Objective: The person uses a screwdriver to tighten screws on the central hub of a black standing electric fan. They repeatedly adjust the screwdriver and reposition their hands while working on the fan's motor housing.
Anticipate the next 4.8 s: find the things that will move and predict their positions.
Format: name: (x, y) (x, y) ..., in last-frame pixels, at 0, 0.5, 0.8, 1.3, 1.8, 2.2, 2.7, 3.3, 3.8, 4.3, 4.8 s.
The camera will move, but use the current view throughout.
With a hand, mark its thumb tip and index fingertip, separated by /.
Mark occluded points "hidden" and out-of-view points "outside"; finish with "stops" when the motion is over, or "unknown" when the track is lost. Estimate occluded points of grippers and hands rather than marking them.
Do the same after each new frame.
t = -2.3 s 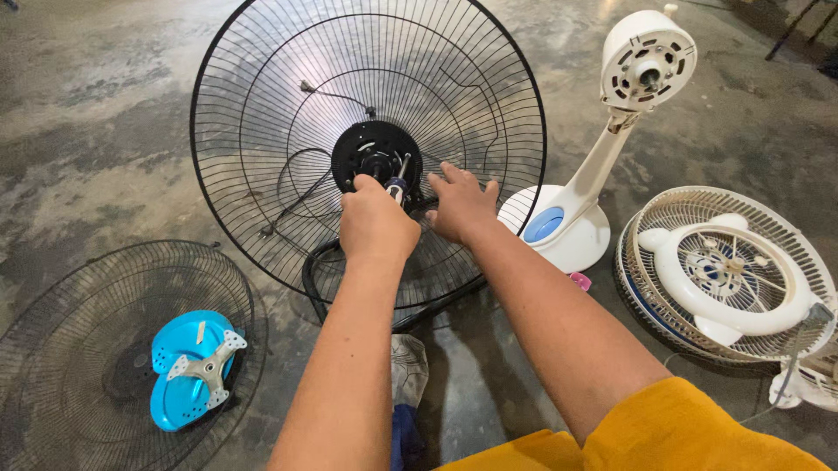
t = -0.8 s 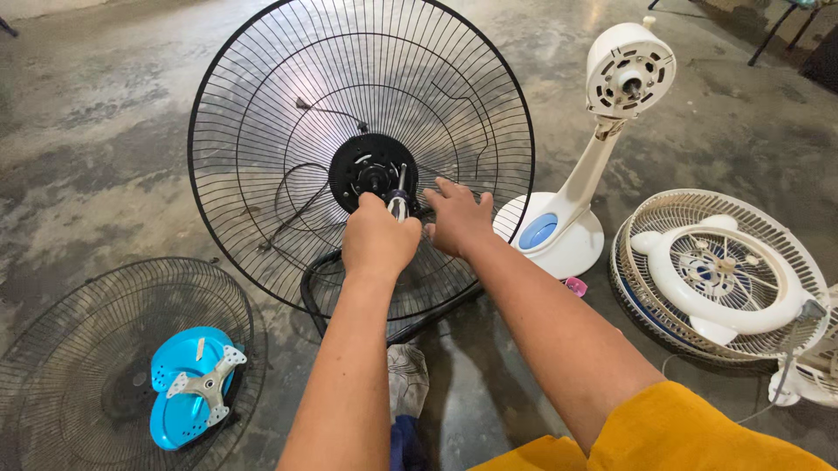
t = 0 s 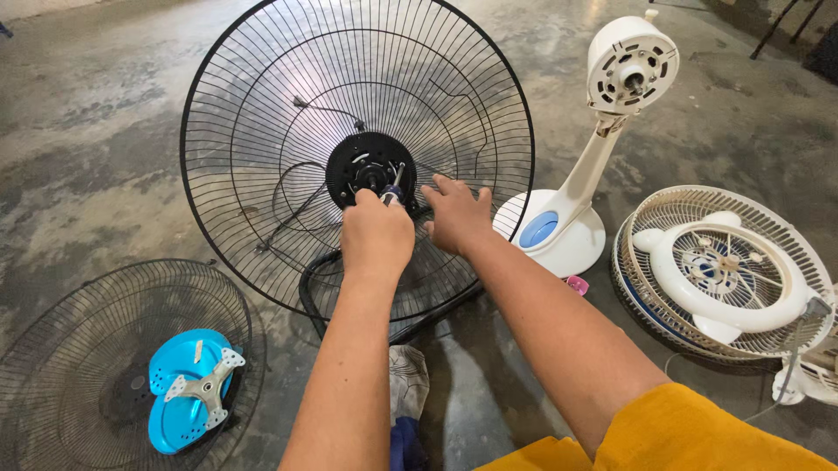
screwdriver with blue and white handle: (393, 192) (386, 186) (384, 181) (375, 170) (379, 174) (381, 176) (385, 173) (389, 173) (393, 189) (385, 178) (391, 179)
left hand: (396, 196)/(372, 199) (389, 208)/(360, 199) (379, 224)/(354, 175) (373, 181)/(361, 159) (373, 191)/(359, 166) (367, 211)/(348, 169) (384, 180)/(363, 163) (383, 173)/(363, 178) (406, 225)/(397, 176) (384, 187)/(375, 169) (387, 202)/(375, 179)
right hand: (429, 230)/(427, 188) (427, 229)/(422, 188) (424, 229)/(419, 189) (422, 230)/(416, 190) (421, 229)/(416, 189) (423, 229)/(419, 189) (426, 229)/(421, 190) (428, 228)/(423, 190) (384, 208)/(386, 178) (412, 200)/(418, 154) (449, 197)/(456, 165)

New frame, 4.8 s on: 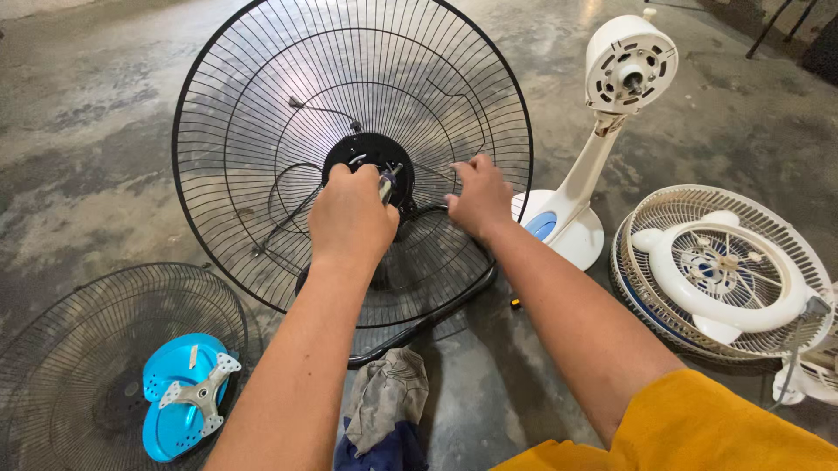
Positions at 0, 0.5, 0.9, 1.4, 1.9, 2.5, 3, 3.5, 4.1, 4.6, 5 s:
screwdriver with blue and white handle: (388, 183) (380, 186) (367, 187) (366, 185) (365, 193) (360, 189) (361, 184) (368, 186) (362, 180) stops
left hand: (384, 207)/(371, 183) (380, 210)/(368, 180) (361, 192)/(342, 188) (353, 206)/(336, 179) (358, 212)/(334, 175) (344, 206)/(332, 180) (352, 194)/(328, 172) (361, 191)/(341, 176) (356, 179)/(339, 175) (341, 193)/(333, 167) (343, 204)/(339, 171)
right hand: (447, 200)/(453, 168) (491, 157)/(536, 117) (495, 162)/(529, 135) (496, 170)/(530, 134) (495, 177)/(536, 126) (497, 181)/(537, 130) (498, 183)/(537, 133) (497, 182)/(535, 129) stops

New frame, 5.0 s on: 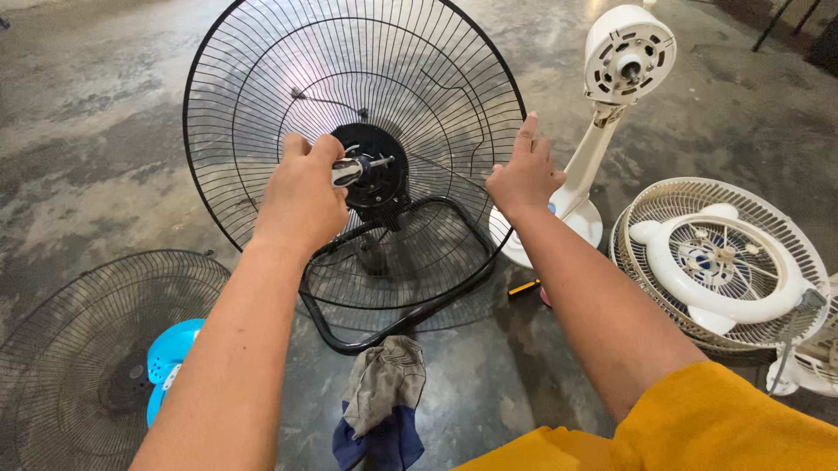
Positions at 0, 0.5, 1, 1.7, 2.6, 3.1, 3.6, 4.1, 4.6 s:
screwdriver with blue and white handle: (359, 167) (363, 174) (371, 183) (365, 176) (361, 170) (368, 172) (364, 177) stops
left hand: (340, 191)/(336, 158) (349, 198)/(333, 166) (371, 228)/(334, 172) (358, 207)/(330, 166) (357, 190)/(327, 170) (360, 196)/(334, 158) (374, 206)/(326, 166) (356, 167)/(327, 174) (355, 189)/(322, 174)

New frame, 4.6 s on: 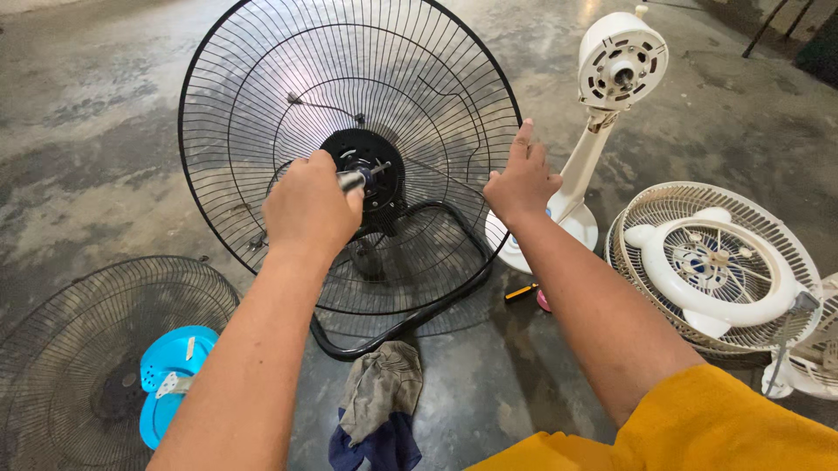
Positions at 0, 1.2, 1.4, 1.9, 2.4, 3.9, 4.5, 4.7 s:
left hand: (356, 193)/(323, 178) (346, 194)/(322, 182) (354, 182)/(333, 169) (340, 177)/(318, 173) (354, 193)/(331, 182) (354, 221)/(332, 184) (353, 203)/(326, 180) (360, 184)/(327, 185)

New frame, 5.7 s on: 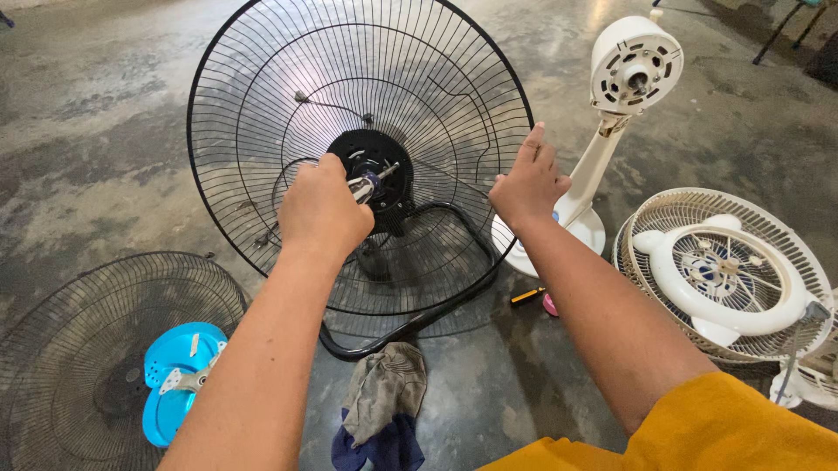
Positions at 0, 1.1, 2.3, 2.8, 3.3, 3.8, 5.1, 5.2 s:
screwdriver with blue and white handle: (371, 182) (394, 139) (502, 109) (500, 115) (496, 118) stops
left hand: (355, 205)/(331, 179) (382, 200)/(371, 166) (399, 171)/(387, 172) (399, 169)/(389, 169) (396, 167)/(387, 177) (397, 167)/(384, 171) (393, 176)/(386, 175) (392, 179)/(385, 178)
right hand: (498, 180)/(545, 126) (367, 166)/(372, 162) (489, 130)/(504, 110) (488, 134)/(501, 113) (484, 134)/(497, 117) stops

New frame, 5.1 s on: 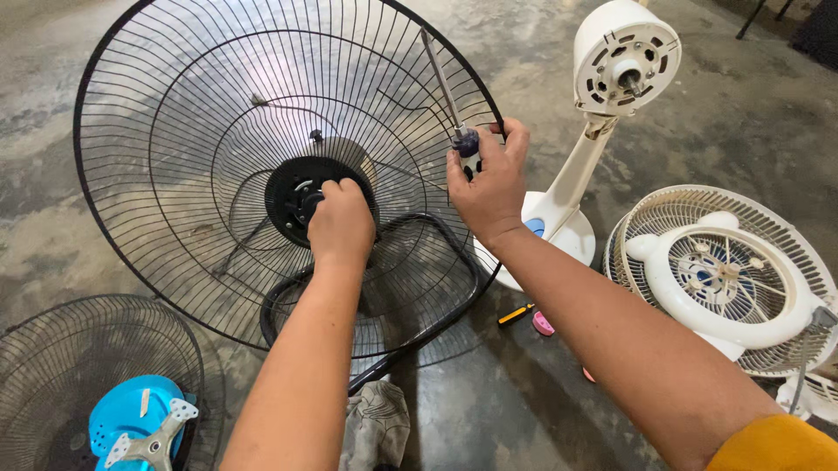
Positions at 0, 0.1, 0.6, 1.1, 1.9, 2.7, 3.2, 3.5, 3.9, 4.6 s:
left hand: (355, 200)/(346, 199) (354, 203)/(346, 202) (354, 187)/(341, 193) (349, 188)/(354, 200) (352, 190)/(345, 198) (351, 191)/(345, 203) (360, 197)/(340, 190) (350, 190)/(349, 207) (364, 190)/(336, 190) (352, 175)/(334, 195)

